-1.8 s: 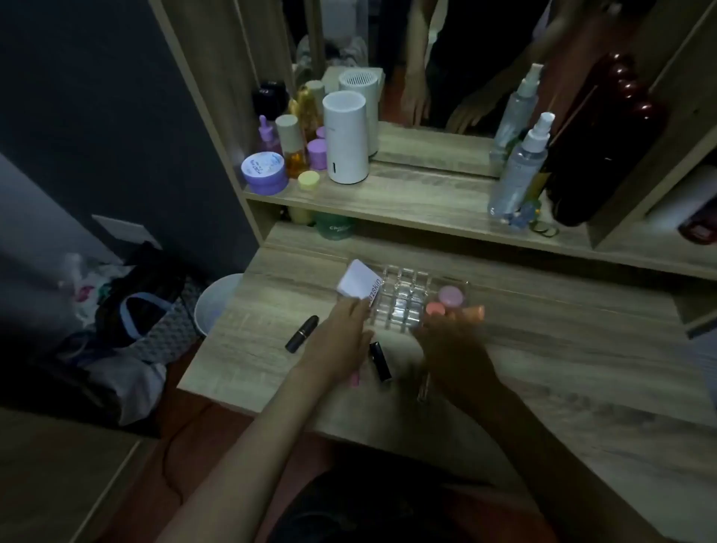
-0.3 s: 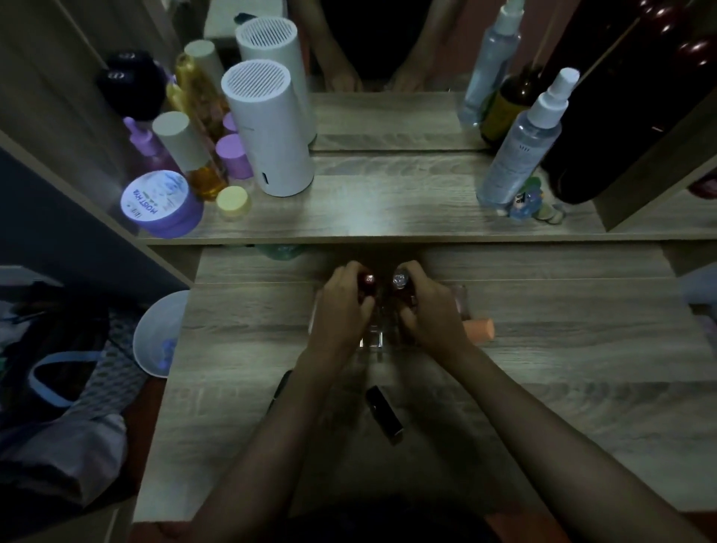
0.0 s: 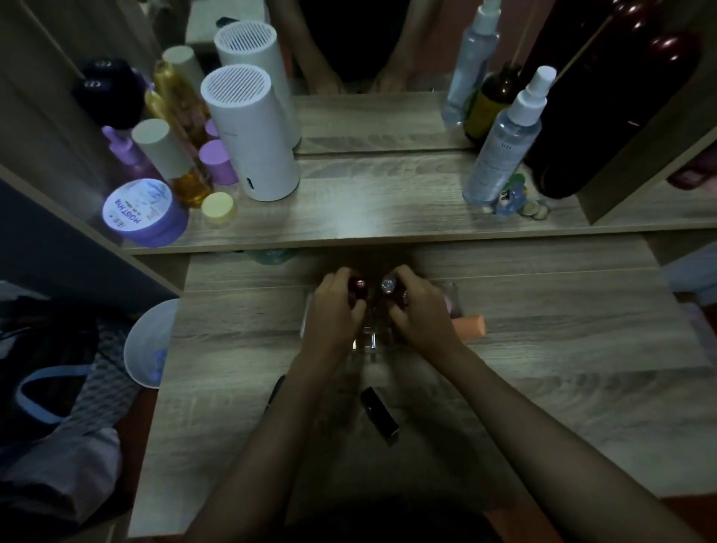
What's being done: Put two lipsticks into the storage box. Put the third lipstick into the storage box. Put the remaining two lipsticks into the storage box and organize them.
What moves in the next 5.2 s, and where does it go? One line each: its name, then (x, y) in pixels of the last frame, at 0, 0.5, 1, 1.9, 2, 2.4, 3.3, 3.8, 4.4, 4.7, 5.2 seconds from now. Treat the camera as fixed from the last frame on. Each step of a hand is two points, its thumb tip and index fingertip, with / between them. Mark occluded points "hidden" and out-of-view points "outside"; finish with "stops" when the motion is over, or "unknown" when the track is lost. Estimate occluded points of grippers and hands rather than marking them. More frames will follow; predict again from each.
slim reddish-brown lipstick: hidden (505, 400) (497, 386) (414, 289) (401, 290) (397, 291) (415, 301) stops
black bullet-shaped lipstick: (276, 391) (276, 391) (276, 391) (281, 385) (282, 385) (299, 384) (358, 306) (357, 310) (355, 314) (354, 314) hidden
black square lipstick: (380, 414) (380, 414) (380, 414) (380, 414) (380, 414) (380, 414) (379, 403) (393, 313) (381, 313) stops
left hand: (360, 298)/(356, 275) (379, 297)/(369, 267) (391, 284)/(387, 265) (279, 354)/(266, 334) (285, 378)/(269, 356) (307, 390)/(298, 371) (365, 315)/(358, 297) (362, 317)/(362, 294) (362, 320)/(362, 299) (363, 321)/(362, 302) (384, 294)/(378, 256)
right hand: (387, 301)/(385, 286) (490, 290)/(499, 251) (487, 386)/(479, 348) (424, 297)/(416, 280) (415, 290)/(415, 280) (400, 300)/(403, 284) (382, 414)/(381, 393) (400, 321)/(397, 306) (386, 316)/(378, 304) (384, 315)/(376, 299) (420, 310)/(423, 286)

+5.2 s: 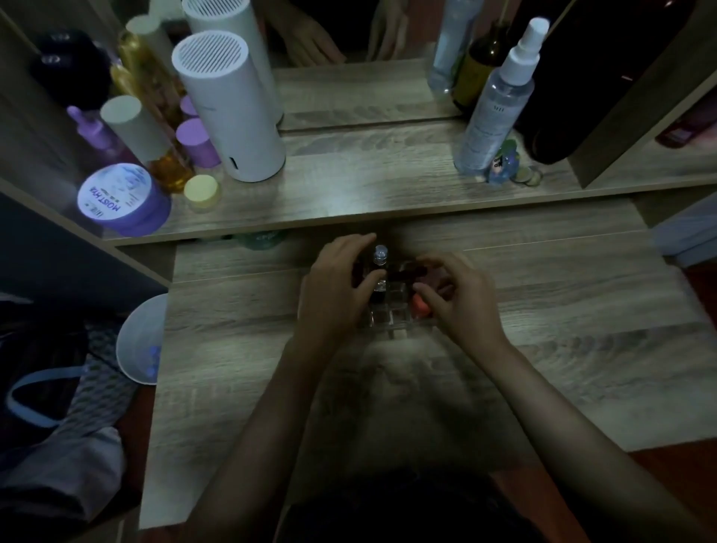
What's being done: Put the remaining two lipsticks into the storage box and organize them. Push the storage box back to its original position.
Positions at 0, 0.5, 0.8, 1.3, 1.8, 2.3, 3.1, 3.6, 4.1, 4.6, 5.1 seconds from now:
clear acrylic storage box: (387, 305) (387, 305) (387, 305) (387, 305) (387, 305) (387, 305) (387, 305) (381, 305) (383, 303) (439, 294) (569, 287)
pink lipstick with rose-gold cap: (357, 271) (357, 271) (357, 271) (357, 271) (357, 271) (357, 271) (357, 271) (357, 270) (356, 271) (397, 267) (504, 261)
silver-capped lipstick: (381, 260) (381, 260) (381, 260) (381, 260) (381, 260) (381, 260) (381, 260) (380, 260) (378, 262) (418, 257) (527, 253)
slim reddish-brown lipstick: (411, 272) (403, 258) (406, 255) (400, 261) (400, 260) (400, 260) (400, 260) (398, 263) (398, 263) (442, 258) (553, 254)
black bullet-shaped lipstick: hidden hidden hidden (358, 293) (358, 293) (358, 293) (358, 293) (358, 293) (359, 292) (402, 288) (510, 282)
black square lipstick: (379, 291) (379, 291) (379, 291) (379, 291) (379, 291) (379, 291) (379, 291) (379, 291) (379, 291) (428, 285) (543, 279)
left hand: (380, 270)/(372, 232) (382, 253)/(382, 232) (382, 258)/(382, 234) (355, 285)/(345, 255) (360, 297)/(354, 280) (360, 296)/(353, 280) (255, 314)/(276, 309) (247, 317)/(297, 316) (254, 317)/(300, 317) (316, 301)/(360, 321) (418, 297)/(465, 308)
right hand: (417, 284)/(419, 260) (401, 255)/(398, 241) (405, 253)/(404, 238) (411, 254)/(417, 251) (383, 292)/(383, 279) (382, 293)/(383, 280) (511, 283)/(499, 265) (520, 292)/(473, 285) (527, 288)/(461, 291) (571, 284)/(500, 286) (692, 279)/(601, 279)

